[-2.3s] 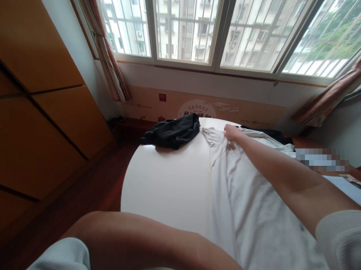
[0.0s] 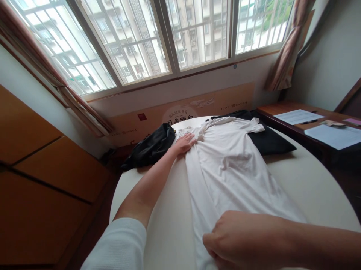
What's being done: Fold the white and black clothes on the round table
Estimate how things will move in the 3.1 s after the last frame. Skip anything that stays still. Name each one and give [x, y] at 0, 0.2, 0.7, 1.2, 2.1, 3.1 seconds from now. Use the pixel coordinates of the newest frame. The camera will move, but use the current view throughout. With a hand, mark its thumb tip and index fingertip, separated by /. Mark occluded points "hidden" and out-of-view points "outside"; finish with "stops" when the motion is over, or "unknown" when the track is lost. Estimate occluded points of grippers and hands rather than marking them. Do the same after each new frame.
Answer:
white T-shirt: [232, 169] [232, 169] [230, 172] [225, 172] [227, 170] [226, 168]
left hand: [196, 140]/[194, 135] [192, 139]/[193, 136] [188, 159]/[188, 160] [189, 165]/[189, 157] [194, 165]/[190, 165] unknown
right hand: [222, 265]/[221, 262] outside/[230, 254] [222, 236]/[208, 234] [244, 247]/[240, 252] [211, 182]/[217, 186] [214, 183]/[226, 189]

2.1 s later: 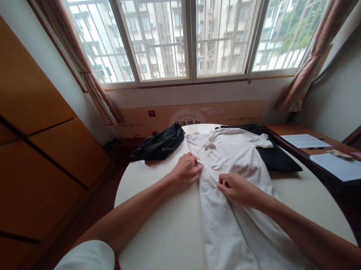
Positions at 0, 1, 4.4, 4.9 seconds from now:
right hand: [218, 185]/[223, 190] [220, 186]/[232, 194] [258, 135]/[262, 131] [259, 134]/[266, 131]

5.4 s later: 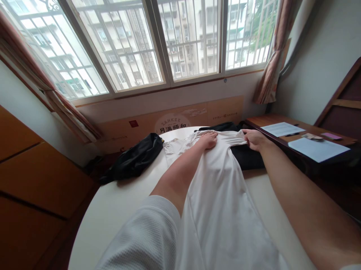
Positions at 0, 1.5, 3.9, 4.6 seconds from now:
white T-shirt: [217, 186] [215, 189] [209, 186] [211, 188]
left hand: [216, 138]/[218, 134] [238, 157]/[232, 150] [174, 144]/[176, 141] [173, 147]/[165, 142]

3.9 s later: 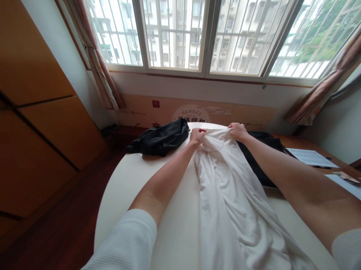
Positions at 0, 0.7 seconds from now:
left hand: [203, 135]/[206, 133] [203, 138]/[193, 129]

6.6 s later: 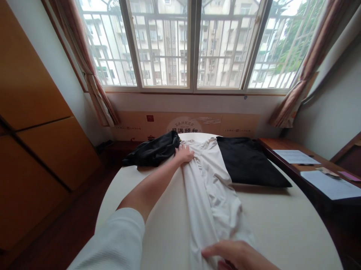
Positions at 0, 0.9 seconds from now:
left hand: [194, 152]/[189, 147] [204, 191]/[200, 194]
right hand: outside/[200, 261] outside

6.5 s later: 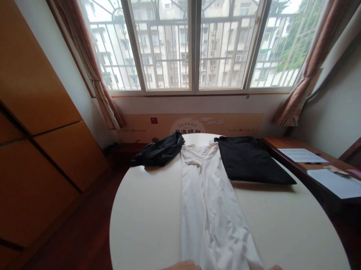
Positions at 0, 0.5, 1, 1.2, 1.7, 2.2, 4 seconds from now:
white T-shirt: hidden [208, 171] [206, 167] [205, 165] [202, 165] [203, 196] [247, 157]

